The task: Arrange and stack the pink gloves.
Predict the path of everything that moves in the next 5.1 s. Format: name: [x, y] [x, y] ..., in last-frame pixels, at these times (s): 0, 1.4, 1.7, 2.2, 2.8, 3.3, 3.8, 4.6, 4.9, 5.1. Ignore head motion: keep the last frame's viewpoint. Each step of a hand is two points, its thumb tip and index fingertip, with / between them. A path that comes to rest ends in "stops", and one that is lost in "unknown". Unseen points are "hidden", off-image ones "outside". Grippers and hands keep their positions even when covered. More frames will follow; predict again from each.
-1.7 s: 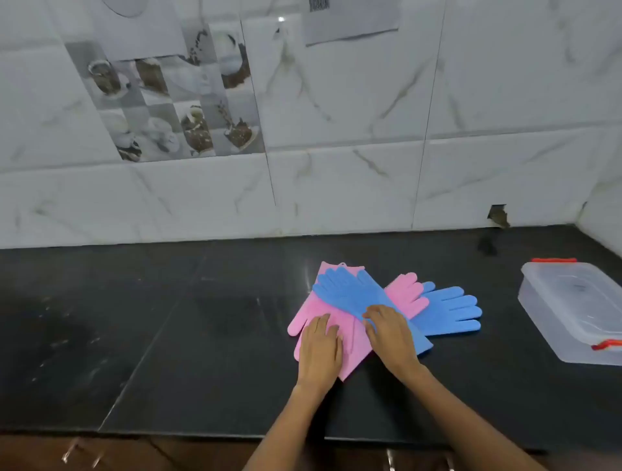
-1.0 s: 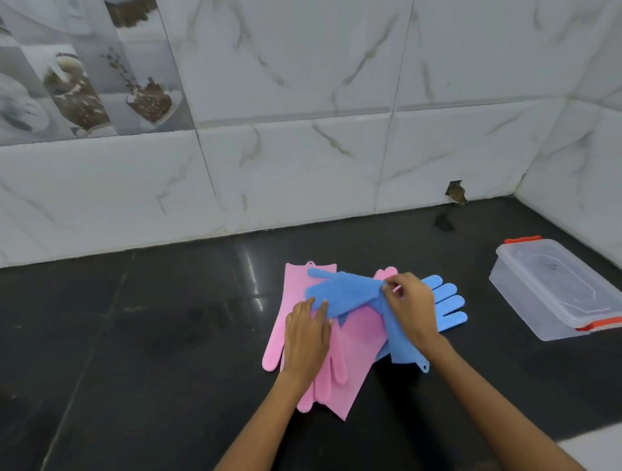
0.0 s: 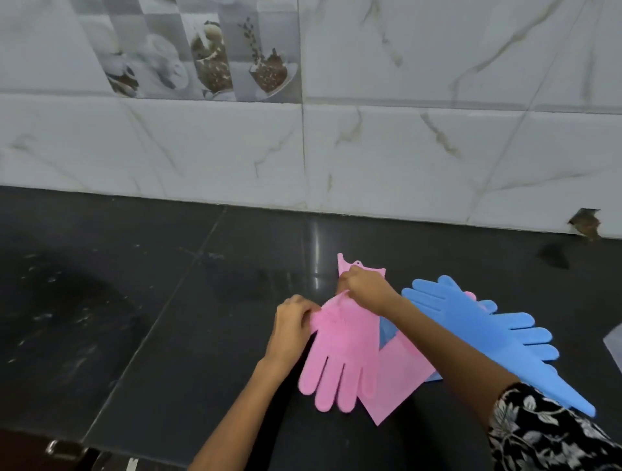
pink rubber glove: [345, 335] [300, 326] [299, 339] [270, 333] stops
pink rubber glove: [408, 364] [408, 364] [408, 364] [408, 362] [423, 346] [366, 315] [298, 308] [292, 305] [287, 308] [287, 308]
blue rubber glove: [486, 335] [486, 335] [486, 335] [486, 335] [481, 335] [500, 345] [500, 345] [500, 345] [507, 345] [496, 341]
left hand: [300, 320]/[317, 324] [292, 304]/[298, 286] [298, 315]/[298, 290] [386, 360]/[374, 358] [383, 341]/[387, 341] [351, 295]/[356, 295] [316, 342]/[305, 314] [303, 333]/[307, 310] [374, 331]/[374, 312] [436, 350]/[431, 326]
right hand: [356, 286]/[340, 287] [275, 362]/[281, 365] [334, 351]/[326, 344] [406, 324]/[396, 320] [475, 322]/[476, 306] [389, 308]/[381, 293] [332, 303]/[320, 305] [364, 331]/[357, 327] [451, 335]/[450, 325] [477, 352]/[488, 333]

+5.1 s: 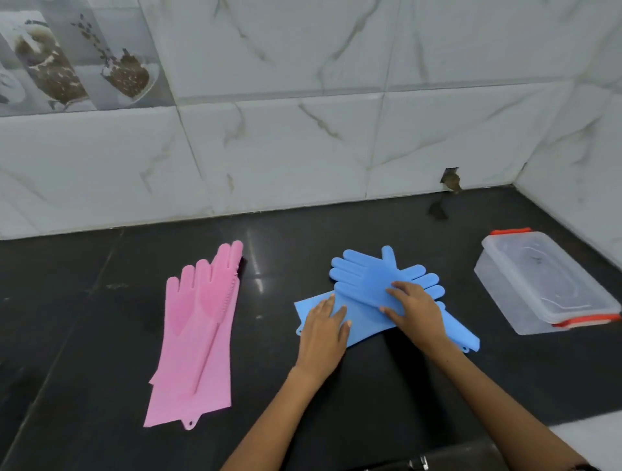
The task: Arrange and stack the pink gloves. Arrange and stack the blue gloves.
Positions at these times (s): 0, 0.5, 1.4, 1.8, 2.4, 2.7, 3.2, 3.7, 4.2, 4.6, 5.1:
blue rubber glove: [398, 294] [380, 292] [395, 305] [359, 328] [329, 331] [306, 332] [296, 329] [296, 329] [296, 329] [298, 328] [312, 331]
blue rubber glove: [364, 319] [364, 319] [364, 319] [364, 319] [364, 319] [362, 306] [375, 292] [382, 305] [385, 304] [397, 321] [397, 318]
left hand: [348, 317]/[342, 297] [356, 292]/[353, 280] [345, 284]/[344, 282] [300, 282]/[297, 278] [287, 313]/[299, 306] [317, 307]/[306, 290] [308, 319]/[294, 293] [311, 317]/[294, 292] [312, 316]/[294, 292] [322, 312]/[318, 285] [338, 314]/[326, 289]
right hand: [383, 309]/[389, 289] [393, 305]/[389, 305] [413, 291]/[417, 299] [381, 306]/[391, 311] [369, 332]/[374, 335] [373, 330]/[367, 310] [408, 291]/[398, 291] [354, 295]/[374, 275] [361, 313]/[361, 298] [366, 296]/[377, 276] [367, 301]/[370, 279]

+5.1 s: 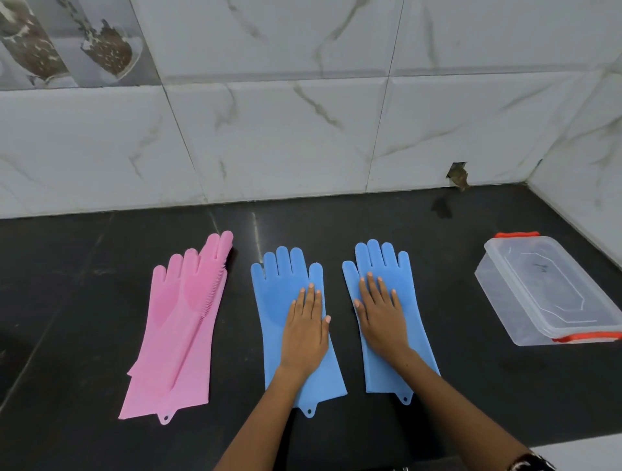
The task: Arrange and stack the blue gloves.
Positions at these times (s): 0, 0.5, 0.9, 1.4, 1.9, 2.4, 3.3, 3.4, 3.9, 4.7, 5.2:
blue rubber glove: [389, 320] [388, 326] [388, 326] [388, 326] [390, 327] [383, 326] [304, 335] [305, 335] [300, 334] [299, 332] [294, 331]
left hand: [327, 313]/[316, 286] [324, 312]/[321, 286] [325, 315]/[321, 288] [323, 312]/[319, 288] [421, 292]/[410, 295] [390, 282]/[394, 286] [273, 293]/[266, 287] [272, 294]/[269, 288] [257, 302]/[256, 296] [257, 302]/[257, 291] [272, 351]/[265, 344]
right hand: [358, 301]/[364, 277] [358, 308]/[358, 283] [357, 308]/[358, 282] [366, 306]/[366, 283] [421, 349]/[428, 340] [401, 338]/[401, 320] [330, 286]/[337, 291] [328, 282]/[331, 284] [318, 285]/[322, 278] [308, 257]/[308, 257] [322, 349]/[329, 347]

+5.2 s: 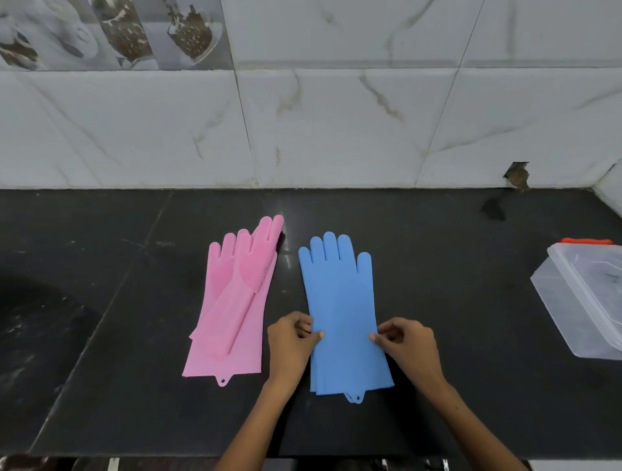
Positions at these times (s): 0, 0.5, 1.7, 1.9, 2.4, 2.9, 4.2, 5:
blue rubber glove: [314, 359] hidden [343, 318] [343, 316] [337, 276] [338, 276] [336, 286] [338, 286]
blue rubber glove: [343, 316] [341, 317] [342, 316] [342, 315] [337, 273] [338, 273] [338, 283] [338, 285]
left hand: [322, 332]/[316, 325] [310, 329]/[311, 322] [298, 337]/[317, 316] [302, 330]/[315, 318] [309, 290]/[313, 295] [312, 294]/[312, 292] [312, 304]/[315, 298] [337, 281]/[328, 254]
right hand: [371, 335]/[377, 334] [369, 342]/[375, 335] [376, 319]/[365, 313] [375, 320]/[366, 315] [369, 289]/[368, 290] [372, 290]/[367, 297] [339, 283]/[339, 261] [348, 277]/[354, 253]

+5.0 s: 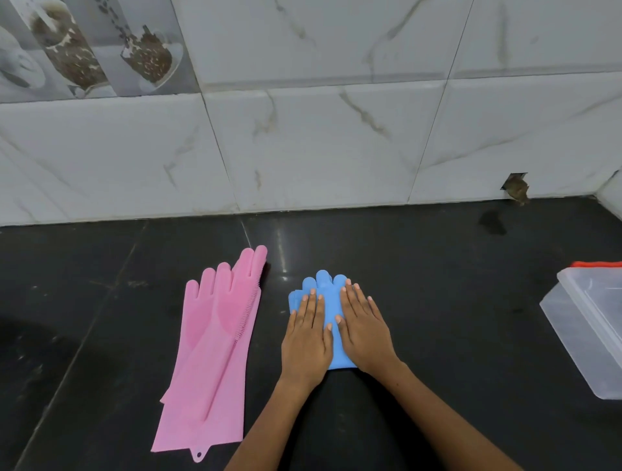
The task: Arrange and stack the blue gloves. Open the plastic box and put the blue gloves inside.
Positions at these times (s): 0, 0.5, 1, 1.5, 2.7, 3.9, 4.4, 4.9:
clear plastic box with red latches: [587, 335] [587, 335] outside [564, 350] [524, 343] [490, 357] stops
clear plastic lid: [598, 311] [598, 311] outside [597, 343] [544, 335] [510, 347] [506, 345] [520, 317]
left hand: [327, 321]/[315, 291] [354, 320]/[368, 298] [502, 366]/[509, 358] [538, 334]/[521, 292] [507, 311]/[503, 275] [474, 401]/[413, 294] [466, 389]/[406, 289] [476, 388]/[422, 289]
right hand: [340, 314]/[345, 286] [398, 304]/[400, 284] [582, 352]/[616, 319] [593, 384]/[552, 353] [534, 304]/[527, 276] [518, 391]/[477, 298] [508, 380]/[470, 306] [517, 348]/[488, 285]

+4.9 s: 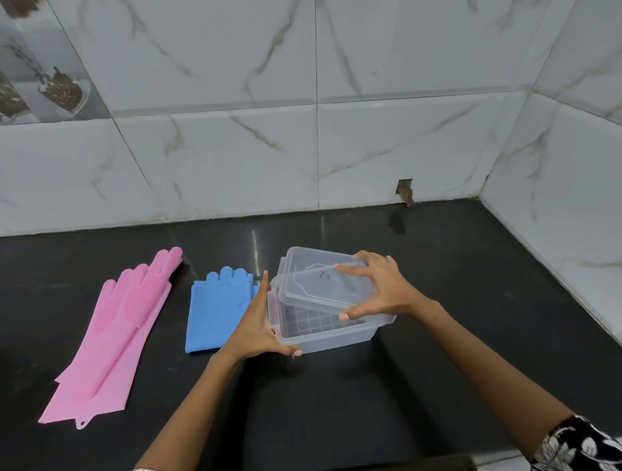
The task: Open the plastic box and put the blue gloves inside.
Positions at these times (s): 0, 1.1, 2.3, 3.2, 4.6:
blue rubber glove: [220, 311] [220, 311] [220, 311] [241, 346] [214, 324]
blue rubber glove: [218, 310] [218, 310] [218, 310] [236, 346] [209, 322]
clear plastic box with red latches: [324, 319] [326, 306] stops
clear plastic lid: [335, 283] [414, 301] [419, 309] stops
left hand: [309, 345]/[280, 269] [335, 295]/[310, 264] [255, 312]/[256, 296] [254, 343]/[253, 350] [166, 328]/[172, 297]
right hand: [341, 310]/[337, 265] [395, 311]/[401, 292] [306, 308]/[303, 291] [269, 372]/[277, 361] [232, 330]/[243, 301]

